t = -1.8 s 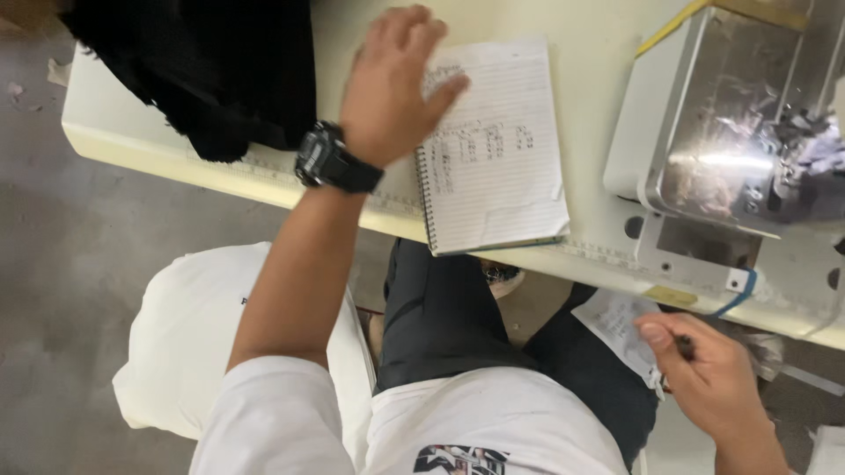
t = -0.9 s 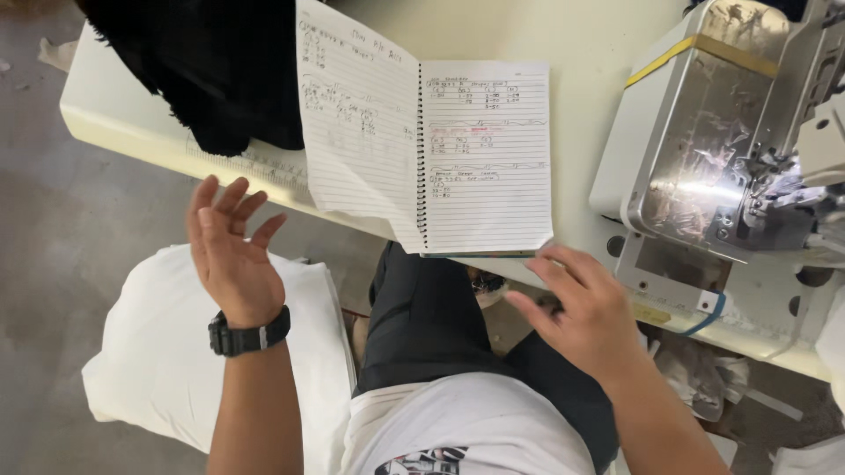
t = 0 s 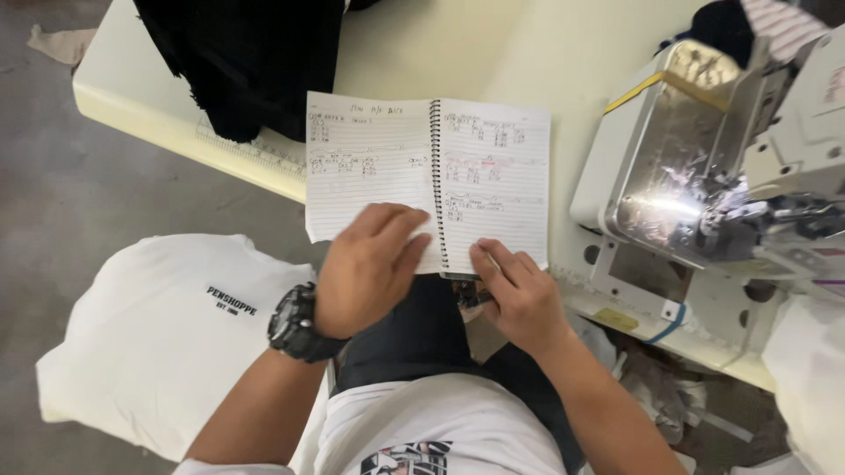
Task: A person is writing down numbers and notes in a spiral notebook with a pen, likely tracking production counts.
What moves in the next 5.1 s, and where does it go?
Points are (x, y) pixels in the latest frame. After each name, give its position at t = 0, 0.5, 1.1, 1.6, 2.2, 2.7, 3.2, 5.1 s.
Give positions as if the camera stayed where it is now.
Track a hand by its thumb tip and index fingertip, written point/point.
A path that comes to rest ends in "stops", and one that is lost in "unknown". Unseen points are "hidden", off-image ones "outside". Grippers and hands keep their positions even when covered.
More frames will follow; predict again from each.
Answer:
spiral notebook: (488, 189) (477, 211) (463, 239) (498, 259) (500, 231) (497, 220) (485, 194) (483, 178)
black pen: hidden (490, 351) (484, 395) (531, 328) (574, 267) (572, 260) (607, 284) (698, 420)
left hand: (428, 245)/(433, 222) (452, 219)/(428, 225) (413, 243)/(404, 238) (414, 245)/(420, 236) (429, 228)/(435, 227) (425, 219)/(427, 219) (432, 183)/(432, 185) (515, 147)/(469, 109)
right hand: (487, 284)/(469, 256) (495, 320)/(481, 290) (436, 407)/(459, 344) (588, 286)/(525, 233) (552, 241)/(554, 266) (555, 235)/(564, 258) (552, 279)/(593, 283) (738, 459)/(665, 403)

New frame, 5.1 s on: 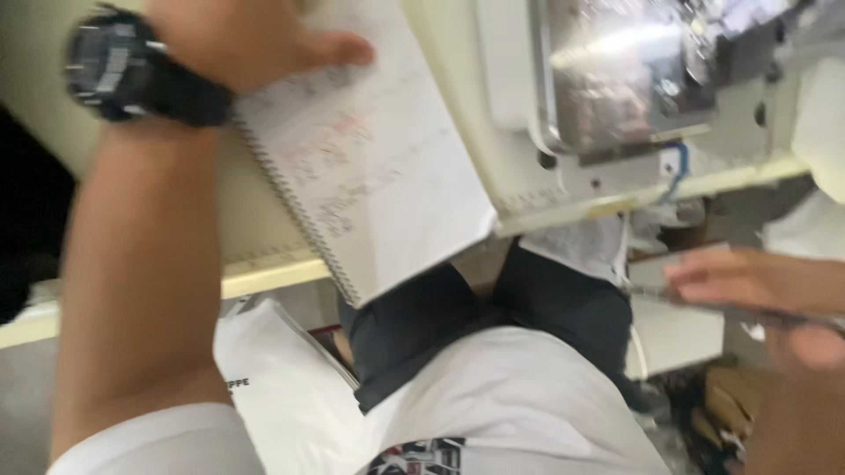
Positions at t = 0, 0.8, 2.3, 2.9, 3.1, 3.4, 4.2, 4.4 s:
spiral notebook: (363, 139) (379, 148) stops
black pen: (739, 313) (460, 223) (488, 232) (480, 231) (480, 227) (478, 231) (469, 230) (470, 230)
left hand: (379, 69)/(290, 46) (407, 85)/(356, 8) (412, 87)/outside (419, 88)/(373, 8) (419, 87)/(371, 18) (426, 87)/(378, 22) (420, 84)/(382, 13) (426, 84)/(381, 23)
right hand: (806, 356)/(693, 297) (410, 217)/(423, 205) (415, 197)/(434, 231) (408, 196)/(429, 231) (409, 192)/(429, 231) (407, 195)/(425, 230) (407, 191)/(426, 223) (403, 191)/(435, 235)

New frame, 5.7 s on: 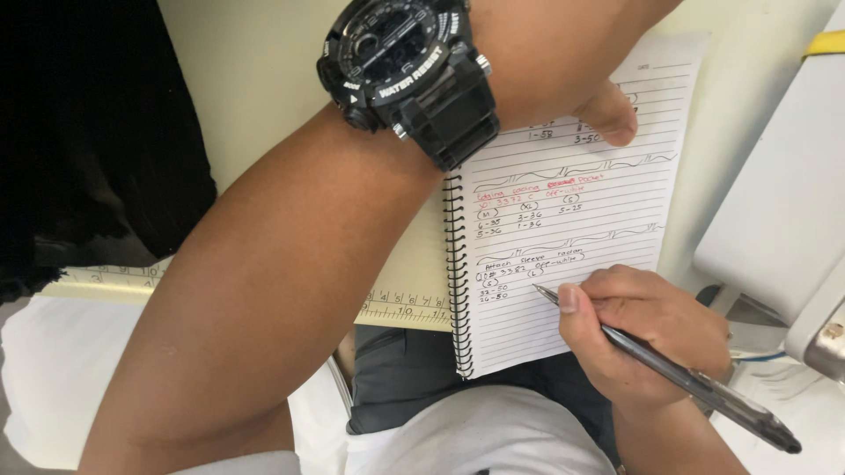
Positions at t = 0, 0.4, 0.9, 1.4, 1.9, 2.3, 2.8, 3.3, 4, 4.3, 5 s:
black pen: (667, 367) (657, 366) (661, 367) (662, 365) (661, 367) (665, 363) (705, 370) (671, 360) (676, 358) (671, 357) (680, 358)
left hand: (625, 142)/(580, 66) (627, 143)/(582, 58) (621, 149)/(601, 57) (619, 148)/(601, 55) (623, 145)/(581, 61) (619, 145)/(604, 52) (619, 142)/(614, 41) (612, 139)/(646, 14) (609, 139)/(648, 14) (611, 138)/(649, 15) (611, 132)/(646, 15)
right hand: (572, 281)/(585, 329) (572, 279)/(578, 333) (573, 274)/(577, 330) (571, 279)/(579, 328) (576, 273)/(580, 332) (570, 274)/(576, 321) (592, 282)/(615, 319) (577, 273)/(583, 318) (584, 272)/(601, 318) (577, 273)/(583, 319) (588, 271)/(604, 320)

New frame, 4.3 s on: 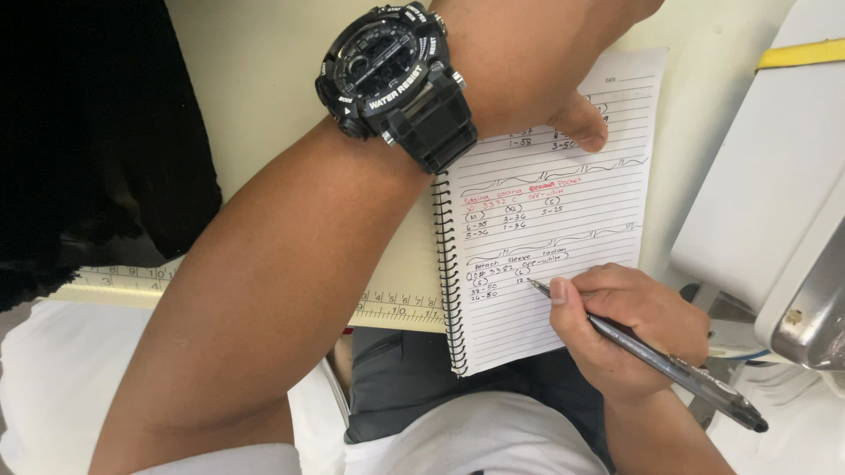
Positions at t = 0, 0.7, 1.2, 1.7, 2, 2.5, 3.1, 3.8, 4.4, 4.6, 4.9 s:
spiral notebook: (545, 211) (545, 211) (545, 211) (545, 211) (545, 211) (545, 211) (567, 218) (478, 196) (461, 314) (475, 348) (475, 346)
black pen: (650, 354) (658, 354) (654, 353) (659, 354) (658, 354) (659, 354) outside (780, 382) (791, 361) (832, 338) (836, 311)
left hand: (588, 150)/(614, 40) (587, 145)/(612, 39) (589, 146)/(610, 37) (583, 143)/(611, 39) (587, 142)/(607, 39) (587, 146)/(611, 41) (569, 134)/(583, 41) (410, 289)/(387, 287) (431, 394)/(407, 316) (446, 394)/(442, 321) (451, 401)/(446, 320)
right hand: (560, 277)/(568, 320) (570, 274)/(587, 320) (572, 273)/(580, 317) (575, 275)/(589, 320) (576, 274)/(594, 317) (574, 275)/(594, 316) (782, 449)/(743, 455) (752, 384)/(750, 364) (766, 347)/(809, 350) (768, 325)/outside (784, 326)/outside

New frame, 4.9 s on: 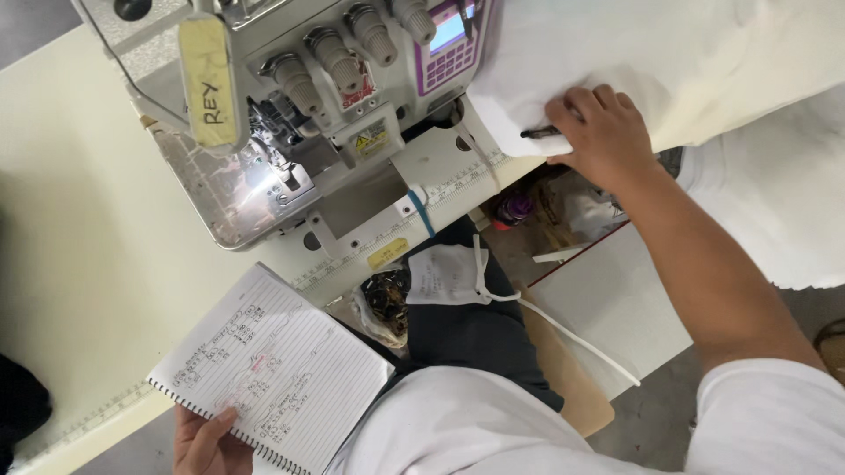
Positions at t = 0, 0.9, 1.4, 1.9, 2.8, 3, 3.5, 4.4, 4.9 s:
spiral notebook: (271, 373) (422, 287) (407, 291) (535, 190) (571, 54) (581, 51) (605, 58) hidden hidden
black pen: (554, 131) (582, 70) (515, 112) outside outside outside (563, 137) hidden hidden
bundle of white fabric: (647, 63) (674, 63) (651, 62) (683, 38) (710, 17) (706, 24) (703, 53) (673, 48) (566, 86)
left hand: (234, 417)/(204, 370) (382, 320)/(371, 271) (379, 313)/(369, 272) (508, 212)/(494, 172) (596, 99)/(563, 57) (596, 36)/(590, 39) outside (573, 4)/outside (291, 360)/(285, 351)
right hand: (553, 170)/(557, 113) (571, 114)/(581, 65) (519, 133)/(513, 94) (643, 18)/outside outside outside (588, 154)/(583, 122) (485, 139)/(498, 135) (484, 301)/(489, 264)

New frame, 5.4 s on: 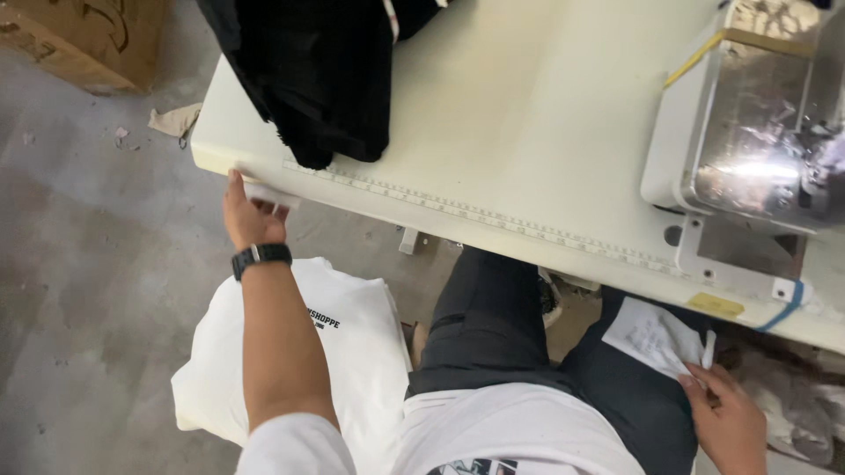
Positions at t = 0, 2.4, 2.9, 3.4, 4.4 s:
small table drawer: (268, 195) (264, 186) (264, 186) (264, 186) (254, 213)
black phone: hidden hidden hidden (324, 307) (264, 200)

